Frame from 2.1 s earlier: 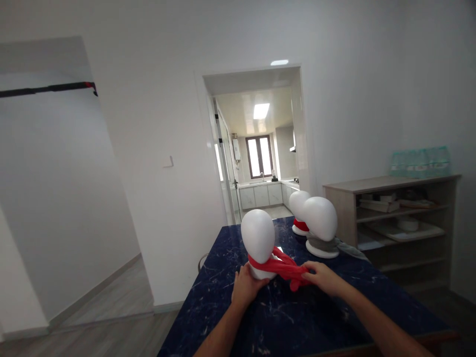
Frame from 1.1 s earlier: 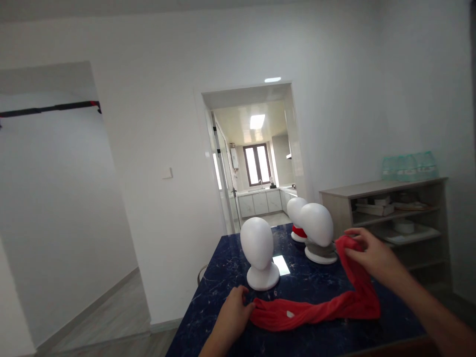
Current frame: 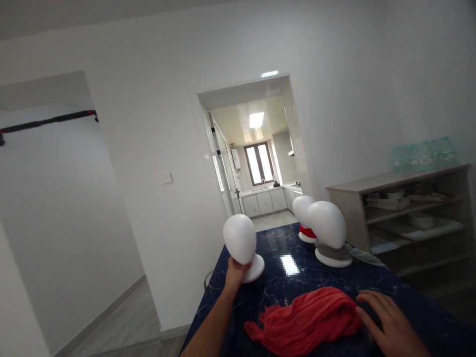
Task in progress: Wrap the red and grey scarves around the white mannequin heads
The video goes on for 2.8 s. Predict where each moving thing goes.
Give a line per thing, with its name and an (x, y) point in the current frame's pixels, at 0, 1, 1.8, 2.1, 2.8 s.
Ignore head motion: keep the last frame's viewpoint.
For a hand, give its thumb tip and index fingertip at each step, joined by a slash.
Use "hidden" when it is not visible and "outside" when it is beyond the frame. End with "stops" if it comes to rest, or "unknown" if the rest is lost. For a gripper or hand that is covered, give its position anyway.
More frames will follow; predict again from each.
white mannequin head: (241, 245) hidden (217, 239) stops
grey scarf: (345, 253) (345, 253) (334, 254) (331, 254) hidden

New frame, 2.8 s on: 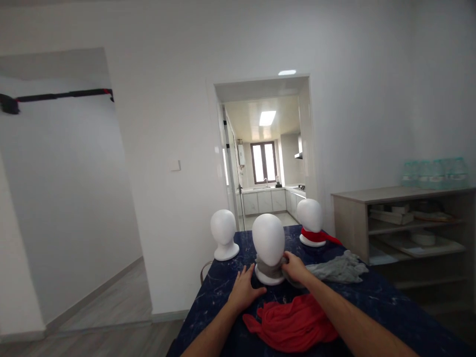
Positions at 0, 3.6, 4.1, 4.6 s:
white mannequin head: hidden (237, 246) (214, 253) (215, 254)
left hand: (265, 290)/(255, 264) (245, 263)/(234, 251) (223, 268)/(212, 260) (221, 301)/(213, 292)

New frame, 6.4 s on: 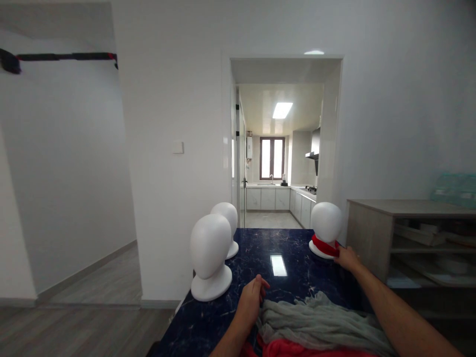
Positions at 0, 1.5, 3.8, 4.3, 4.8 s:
white mannequin head: (326, 227) (294, 257) (289, 255) (289, 255) (292, 251)
bright red narrow scarf: (327, 247) (359, 291) outside outside outside
left hand: (258, 273)/(269, 288) (280, 294)/(269, 263) outside (269, 298)/(259, 278) (296, 269)/(275, 246)
right hand: (336, 258)/(335, 249) (300, 279)/(299, 283) (328, 270)/(324, 272) outside/(320, 329) outside/(324, 329)

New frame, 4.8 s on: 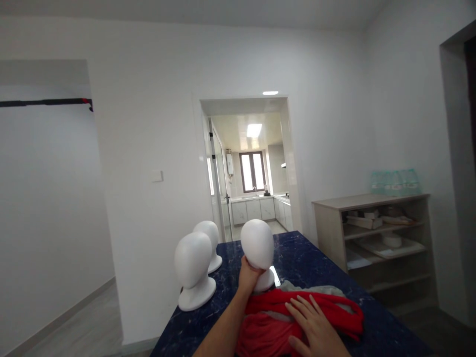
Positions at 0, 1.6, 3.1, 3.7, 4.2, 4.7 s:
white mannequin head: (258, 251) (169, 304) stops
coral red scarf: (269, 334) (269, 334) (244, 280) (236, 274) stops
grey scarf: (312, 290) (312, 290) (234, 269) (229, 269) stops
bright red narrow scarf: (316, 302) (316, 302) (230, 259) (226, 260) stops
left hand: (265, 266)/(249, 251) outside/(278, 309) (252, 277)/(251, 272) (257, 292)/(251, 286) (269, 306)/(273, 295) (272, 309)/(273, 295)
right hand: (292, 341)/(285, 306) (325, 332)/(320, 332) unknown

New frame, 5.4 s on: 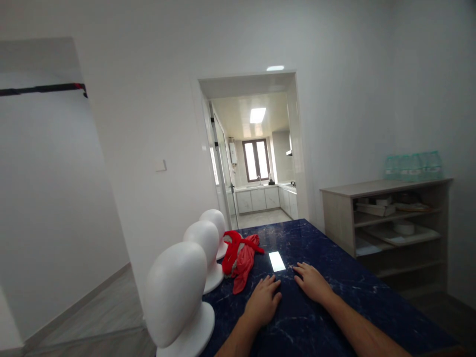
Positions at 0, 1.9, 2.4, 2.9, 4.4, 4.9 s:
white mannequin head: (178, 297) (178, 297) (213, 281) (237, 270) (280, 255) (280, 255)
right hand: (295, 276)/(293, 268) (301, 257)/(304, 273) (310, 262)/(306, 268) (306, 259)/(302, 262) stops

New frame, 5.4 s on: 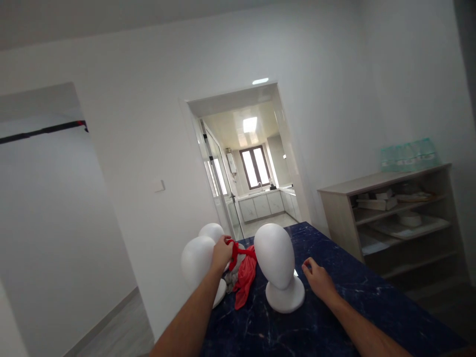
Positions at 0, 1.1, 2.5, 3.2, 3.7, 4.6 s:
bright red narrow scarf: (237, 252) (239, 227) (311, 216) (302, 254) (309, 277) (310, 284)
left hand: (231, 243)/(232, 239) (226, 136)/(224, 120) (223, 203)/(227, 201) (228, 253)/(229, 250) (235, 295)/(232, 293) (302, 303)/(296, 288)
right hand: (305, 265)/(304, 268) (246, 312)/(265, 242) (334, 227)/(333, 229) (311, 256)/(311, 249) (305, 264)/(304, 258) (302, 264)/(301, 258)

